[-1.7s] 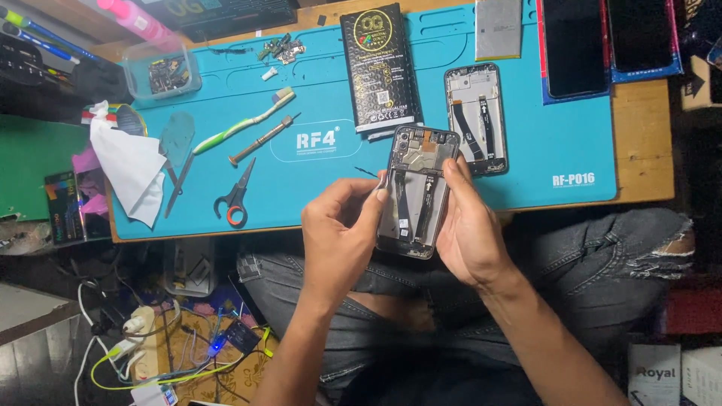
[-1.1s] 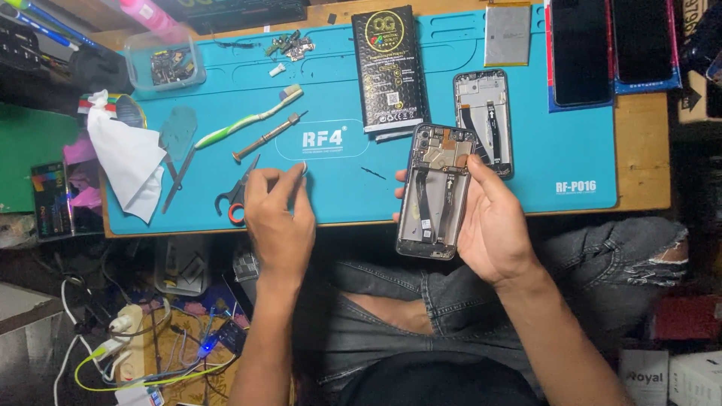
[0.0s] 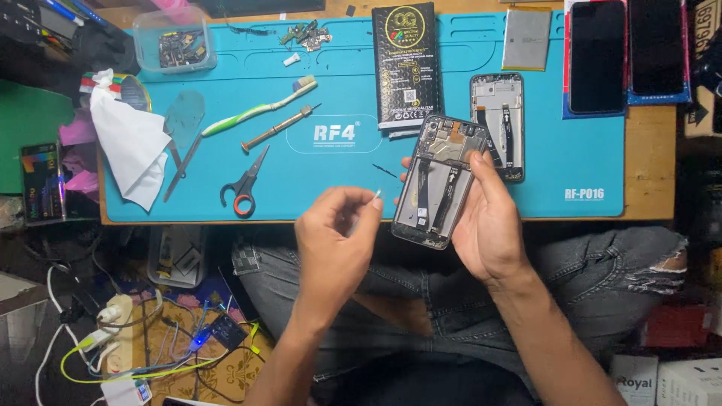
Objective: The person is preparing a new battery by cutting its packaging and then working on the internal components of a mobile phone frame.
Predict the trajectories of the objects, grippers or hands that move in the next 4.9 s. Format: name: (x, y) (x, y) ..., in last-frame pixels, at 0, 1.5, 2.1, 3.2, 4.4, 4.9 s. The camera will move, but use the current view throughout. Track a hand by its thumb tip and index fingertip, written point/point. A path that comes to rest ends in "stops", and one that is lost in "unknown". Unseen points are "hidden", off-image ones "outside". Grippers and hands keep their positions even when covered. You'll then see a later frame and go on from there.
phone frame with motherboard: (439, 183) (459, 204) (441, 198) stops
small thin black strip: (385, 170) (392, 177) (379, 178) (401, 184) (411, 188) (418, 197)
curved metal tweezers: (376, 196) (308, 191) stops
left hand: (377, 201)/(378, 203) (393, 187)/(392, 176) (381, 184)/(386, 177) (393, 185)/(390, 174) (401, 188)/(400, 178) (428, 207)/(422, 196)
right hand: (472, 153)/(453, 149) (475, 173)/(470, 142) (459, 171)/(454, 148) (456, 172)/(452, 146) (425, 191)/(423, 190) (425, 190)/(427, 190)

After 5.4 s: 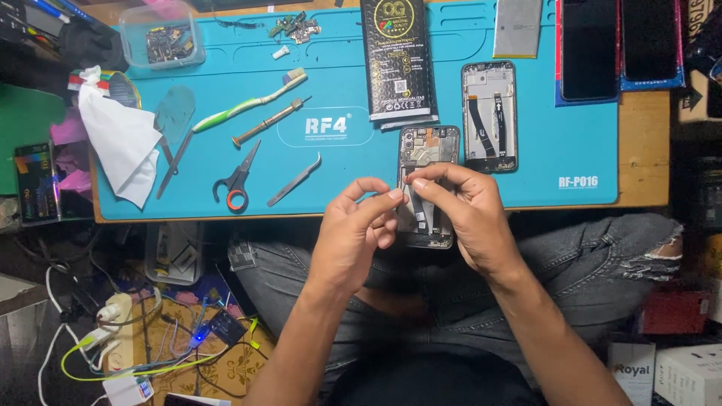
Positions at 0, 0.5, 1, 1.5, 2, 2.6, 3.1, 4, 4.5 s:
phone frame with motherboard: (429, 187) (431, 186) (427, 189) (422, 199) (422, 207) (422, 206) (421, 209) (430, 200) (431, 200)
left hand: (402, 193)/(389, 188) (413, 204)/(405, 199) (401, 191)/(402, 173) (385, 187)/(387, 180) (384, 180)/(382, 181) (388, 183)/(389, 185) (389, 184)/(389, 184) (401, 188)/(403, 182) (402, 186)/(406, 183)
right hand: (409, 181)/(408, 173) (414, 176)/(416, 173) (412, 185)/(411, 181) (407, 189)/(402, 155) (407, 206)/(426, 122) (407, 205)/(425, 124) (401, 213)/(423, 125) (405, 204)/(438, 119) (404, 204)/(442, 118)

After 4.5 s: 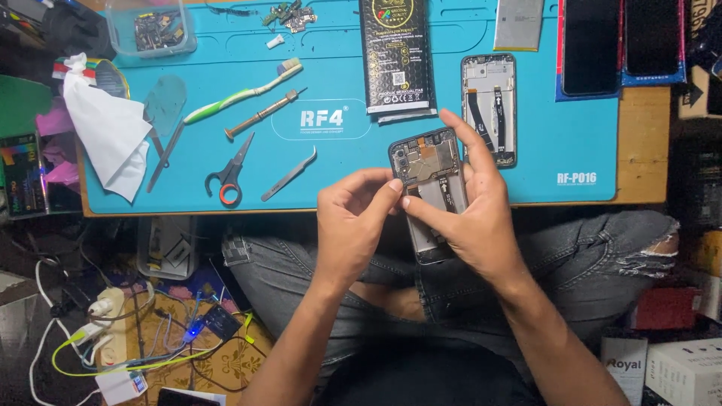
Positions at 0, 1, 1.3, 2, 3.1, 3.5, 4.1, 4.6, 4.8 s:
phone frame with motherboard: (429, 196) (431, 197) (442, 198) (449, 194) (449, 198) (448, 198) (446, 196) (443, 191) (443, 191)
left hand: (399, 181)/(403, 179) (398, 184)/(405, 180) (412, 184)/(422, 182) (425, 185)/(429, 171) (419, 186)/(427, 174) (419, 185)/(427, 175) (411, 174)/(424, 173) (427, 186)/(424, 165) (414, 179)/(423, 166)
right hand: (401, 200)/(441, 112) (405, 196)/(440, 122) (419, 172)/(444, 135) (431, 165)/(458, 133) (424, 171)/(457, 138) (425, 170)/(454, 137) (427, 164)/(454, 132) stops

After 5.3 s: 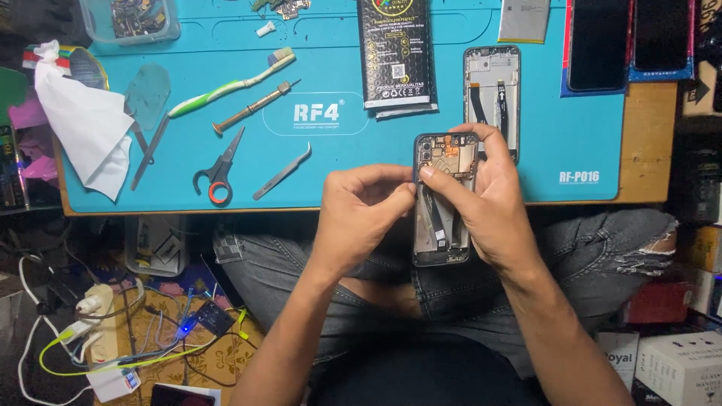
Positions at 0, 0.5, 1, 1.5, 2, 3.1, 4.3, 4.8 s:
left hand: (417, 185)/(424, 176) (408, 189)/(420, 181) (410, 188)/(421, 179) (413, 190)/(424, 175) (411, 181)/(421, 185) (413, 181)/(428, 170) (409, 171)/(416, 181) (410, 183)/(422, 174)
right hand: (427, 171)/(452, 131) (420, 188)/(448, 136) (417, 188)/(448, 136) (419, 187)/(451, 136) (418, 186)/(450, 135) (428, 182)/(451, 125) (416, 191)/(445, 133) (418, 189)/(450, 133)

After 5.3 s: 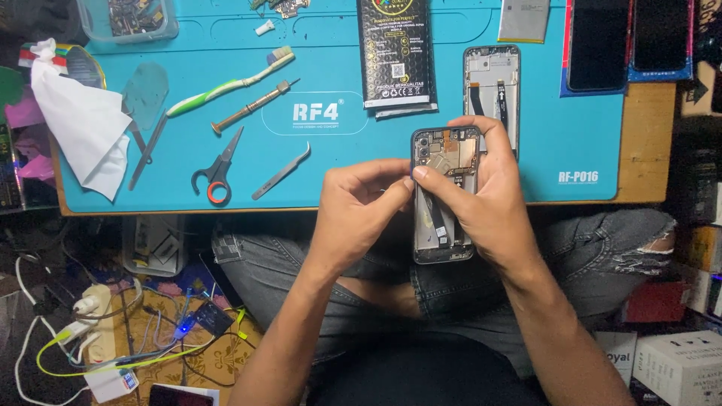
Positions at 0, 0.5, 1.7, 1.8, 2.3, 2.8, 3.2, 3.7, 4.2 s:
left hand: (413, 179)/(420, 167) (414, 181)/(424, 167) (410, 178)/(422, 168) (411, 178)/(422, 166) (413, 180)/(420, 162) (410, 176)/(423, 163) (413, 180)/(421, 164) (403, 164)/(418, 171) (404, 166)/(413, 175)
right hand: (419, 171)/(450, 127) (420, 167)/(452, 125) (425, 165)/(450, 126) (425, 163)/(450, 124) (426, 161)/(452, 122) (432, 158)/(454, 119) (427, 163)/(455, 116) (421, 169)/(445, 125) (415, 174)/(439, 128)

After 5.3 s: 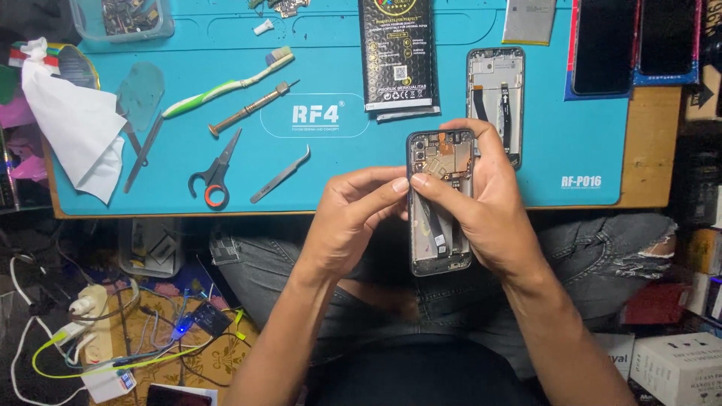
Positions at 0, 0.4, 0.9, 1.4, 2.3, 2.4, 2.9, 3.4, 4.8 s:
phone frame with motherboard: (440, 202) (434, 194) (437, 192) (443, 189) (441, 191) (442, 191) (442, 190) (441, 190) (416, 170)
left hand: (405, 185)/(415, 173) (395, 169)/(407, 162) (397, 164)/(405, 166) (409, 172)/(417, 162) (406, 177)/(416, 159) (406, 177)/(417, 161) (409, 178)/(416, 159) (399, 167)/(401, 146) (383, 148)/(388, 148)
right hand: (416, 178)/(442, 129) (420, 179)/(440, 122) (417, 184)/(441, 121) (418, 177)/(445, 116) (420, 181)/(441, 116) (420, 180)/(443, 117) (419, 180)/(445, 114) (418, 185)/(447, 115) (412, 162)/(435, 92)

